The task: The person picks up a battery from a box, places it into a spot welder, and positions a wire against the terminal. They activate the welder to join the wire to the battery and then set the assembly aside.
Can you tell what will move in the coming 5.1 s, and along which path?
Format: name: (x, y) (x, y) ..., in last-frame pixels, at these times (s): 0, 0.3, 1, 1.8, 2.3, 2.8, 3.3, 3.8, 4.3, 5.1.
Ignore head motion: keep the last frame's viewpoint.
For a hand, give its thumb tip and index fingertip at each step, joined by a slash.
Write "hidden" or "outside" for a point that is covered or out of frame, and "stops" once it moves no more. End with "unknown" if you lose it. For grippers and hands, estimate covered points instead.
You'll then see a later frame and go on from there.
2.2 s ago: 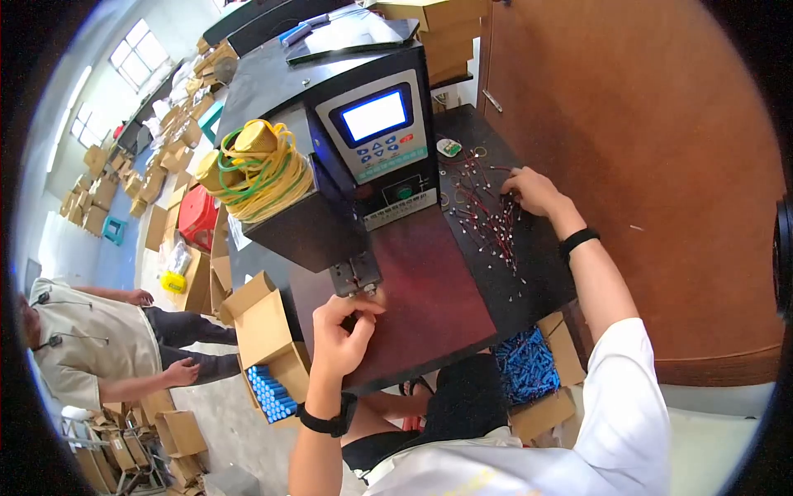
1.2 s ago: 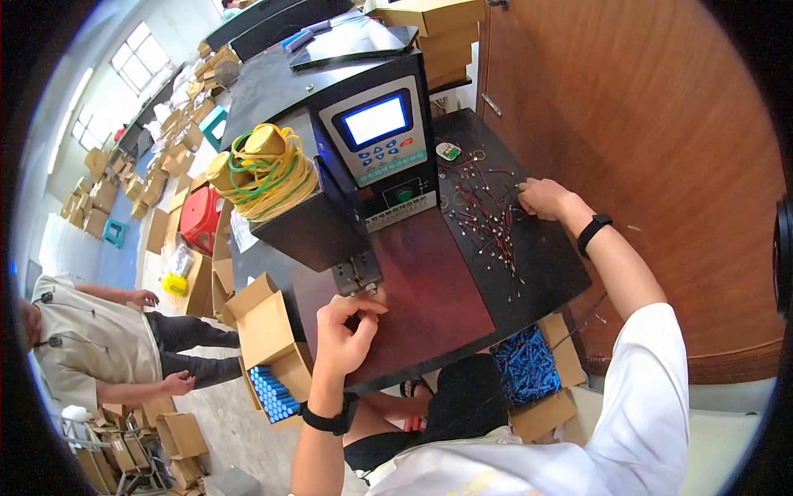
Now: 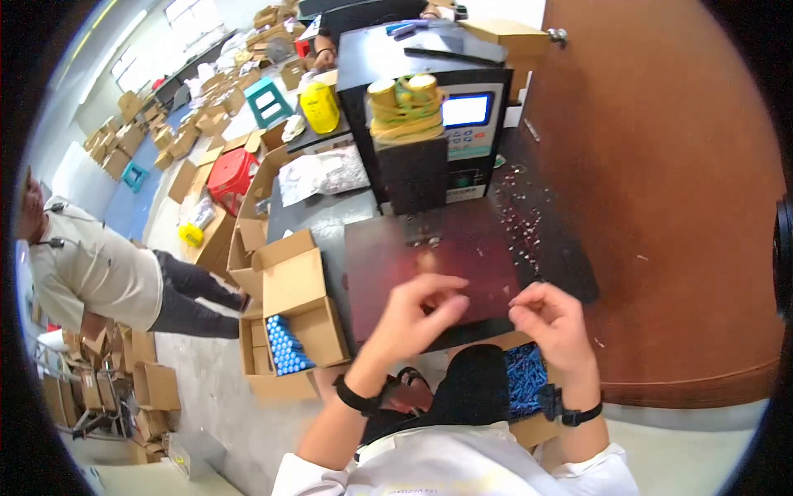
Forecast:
blue cylindrical battery: hidden hidden hidden (382, 291) (423, 250) (425, 249) (418, 256) (405, 246) (407, 252) (427, 253)
thin red wire with metal tab: (511, 301) (426, 311) (487, 286) (486, 275) (476, 271) (477, 269) (475, 259) (456, 275) (449, 270) (442, 256)
thin red wire with metal tab: hidden (471, 305) (492, 283) (495, 270) (484, 267) (484, 265) (474, 262) (461, 272) (454, 270) (451, 254)
left hand: (459, 303)/(461, 290) (447, 325)/(451, 319) (300, 344)/(293, 337) (379, 304)/(375, 283) (428, 260)/(416, 250) (428, 260)/(414, 250) (425, 259)/(413, 255) (407, 250)/(401, 240) (414, 258)/(405, 247) (430, 261)/(423, 254)
right hand: (512, 314)/(514, 309) (460, 327)/(458, 323) (497, 290)/(497, 285) (501, 277)/(501, 273) (491, 274)/(493, 271) (492, 273)/(491, 270) (480, 265)/(480, 262) (471, 275)/(473, 273) (463, 273)/(465, 271) (458, 258)/(466, 258)

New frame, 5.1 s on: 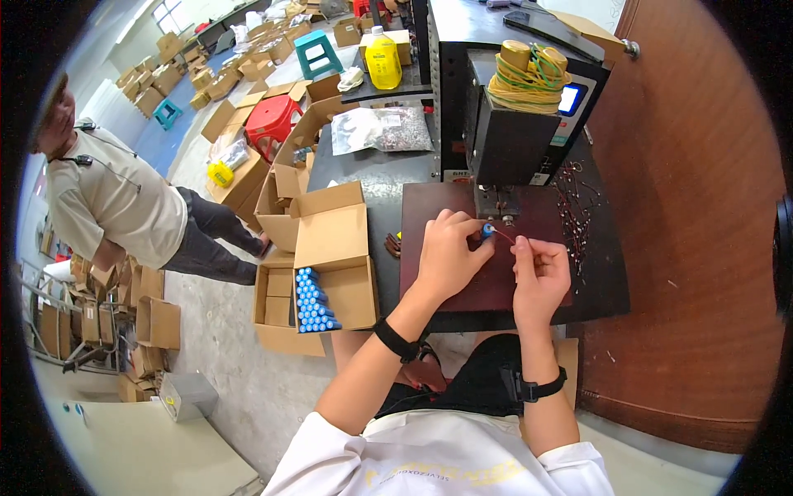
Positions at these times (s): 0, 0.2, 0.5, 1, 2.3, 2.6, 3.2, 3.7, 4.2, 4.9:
blue cylindrical battery: hidden hidden hidden hidden (326, 316) (334, 317) (470, 235) (486, 227) (488, 226) (464, 218)
thin red wire with metal tab: (514, 237) (519, 232) (520, 226) (518, 229) (593, 352) (584, 309) (542, 254) (539, 252) (535, 250) (509, 245)
left hand: (489, 239)/(482, 231) (490, 238)/(482, 229) (491, 233)/(483, 225) (490, 235)/(483, 229) (331, 337)/(330, 327) (332, 323)/(331, 314) (467, 249)/(461, 234) (485, 238)/(472, 232) (485, 236)/(472, 229) (473, 228)/(466, 213)
right hand: (520, 242)/(527, 244) (522, 242)/(528, 246) (522, 234)/(526, 240) (516, 238)/(521, 242) (599, 354)/(597, 351) (588, 311)/(587, 318) (545, 256)/(544, 260) (543, 254)/(544, 259) (543, 255)/(544, 260) (516, 249)/(516, 254)

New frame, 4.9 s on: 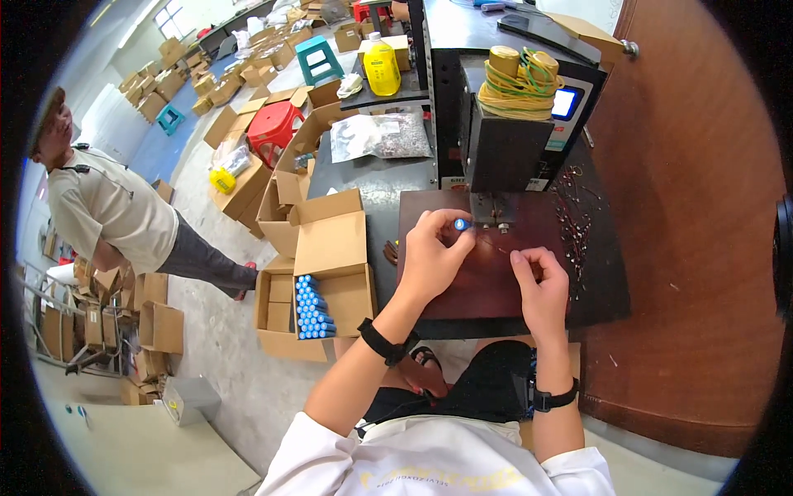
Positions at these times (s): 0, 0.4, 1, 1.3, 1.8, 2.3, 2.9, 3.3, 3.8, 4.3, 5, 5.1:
blue cylindrical battery: (462, 224) (454, 225) (485, 234) (487, 233) (486, 231) (513, 264) hidden hidden hidden hidden hidden hidden
thin red wire with metal tab: (507, 252) (517, 243) (504, 238) (503, 239) (499, 237) (528, 265) hidden hidden hidden hidden hidden hidden
left hand: (471, 235)/(463, 219) (461, 228)/(459, 217) (485, 245)/(476, 236) (487, 243)/(479, 237) (485, 242)/(478, 235) (474, 255)/(483, 240) (460, 250)/(469, 240) stops
right hand: (514, 255)/(515, 260) (525, 247)/(526, 250) (511, 242)/(514, 243) (509, 244)/(513, 243) (504, 240)/(509, 240) (535, 268)/(539, 270) (607, 297)/(607, 297) (574, 234)/(579, 235) (576, 241)/(578, 236) (576, 246)/(579, 244) (591, 231)/(590, 227) (575, 254)/(577, 253)

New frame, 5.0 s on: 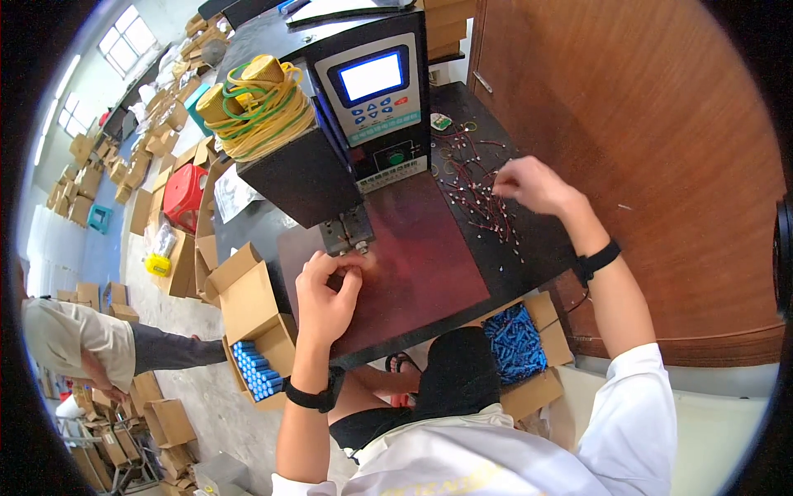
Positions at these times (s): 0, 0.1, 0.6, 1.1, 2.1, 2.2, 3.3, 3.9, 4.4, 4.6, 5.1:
blue cylindrical battery: hidden hidden hidden hidden hidden hidden (285, 322) (352, 265) (368, 247) stops
thin red wire with metal tab: hidden hidden (493, 219) (516, 213) (521, 245) (510, 249) (435, 255) (423, 255) stops
thin red wire with metal tab: hidden hidden (497, 216) (524, 210) (530, 237) (517, 243) (440, 248) (428, 246) stops
left hand: (353, 271)/(358, 264) (354, 271)/(359, 263) (356, 270)/(361, 261) (352, 275)/(355, 262) (259, 358)/(248, 352) (262, 359)/(250, 353) (279, 333)/(267, 329) (359, 279)/(346, 274) (373, 259)/(355, 259) (373, 258)/(356, 257) (372, 258)/(355, 246)
right hand: (502, 188)/(500, 184) (494, 218)/(497, 215) (496, 225)/(500, 224) (529, 219)/(528, 221) (540, 247)/(538, 251) (528, 253)/(526, 257) (450, 260)/(455, 259) (439, 255)/(448, 257) stops

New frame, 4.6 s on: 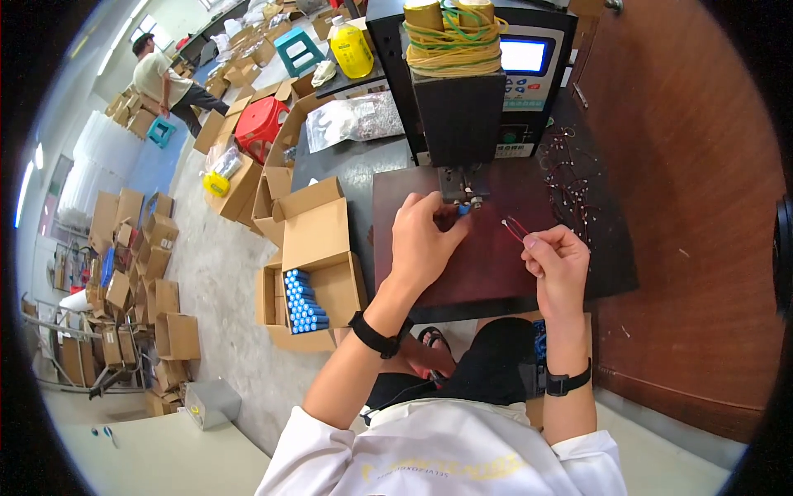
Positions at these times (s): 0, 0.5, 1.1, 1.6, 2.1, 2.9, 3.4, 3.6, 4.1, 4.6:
blue cylindrical battery: (463, 210) (463, 210) (455, 216) (466, 208) (465, 209) (609, 367) hidden hidden hidden hidden
thin red wire with metal tab: (514, 232) (513, 231) (504, 226) (483, 217) (552, 286) (615, 364) hidden hidden hidden hidden
thin red wire with metal tab: (520, 226) (519, 226) (508, 221) (489, 212) (557, 282) (619, 359) (609, 317) (590, 293) (530, 221) (531, 220)
left hand: (465, 222)/(448, 216) (463, 221)/(450, 205) (462, 223)/(447, 217) (469, 220)/(458, 215) (468, 222)/(457, 216) (418, 299)/(419, 290) (323, 318)/(316, 308) (321, 311)/(314, 309) (320, 318)/(319, 314) (334, 282)/(333, 271)
right hand: (528, 237)/(534, 240) (528, 238)/(534, 240) (517, 234)/(519, 234) (496, 222)/(499, 223) unknown

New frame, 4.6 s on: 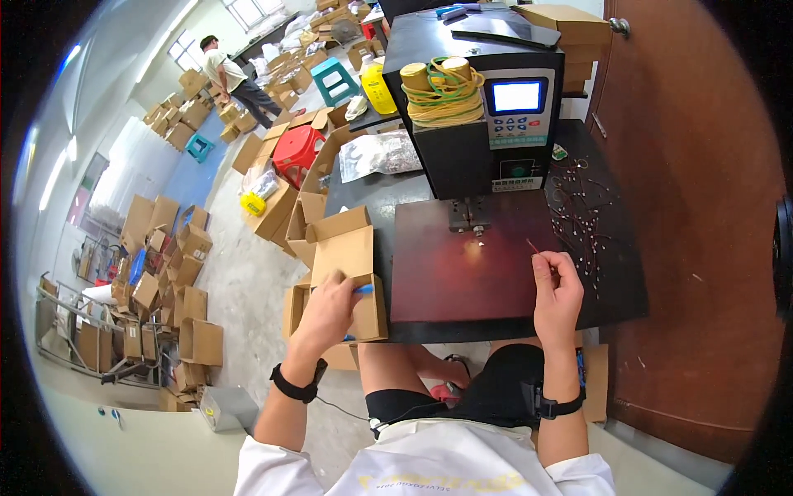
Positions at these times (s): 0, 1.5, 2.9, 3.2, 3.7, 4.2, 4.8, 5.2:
blue cylindrical battery: (363, 290) (476, 243) (486, 243) (583, 335) hidden hidden hidden hidden
thin red wire with metal tab: (534, 248) (534, 245) (495, 250) (596, 339) hidden hidden hidden hidden
thin red wire with metal tab: hidden hidden hidden hidden hidden hidden (566, 217) (600, 206)
left hand: (356, 300)/(356, 290) (477, 251)/(460, 243) (484, 257)/(480, 245) (463, 269)/(476, 258) (457, 267)/(468, 264) (453, 266)/(461, 267) stops
right hand: (537, 258)/(537, 263) (535, 257)/(538, 262) (498, 255)/(501, 259) (592, 345)/(596, 352) (618, 302)/(619, 302) (602, 234)/(602, 231) (570, 219)/(574, 215) (602, 205)/(601, 198)

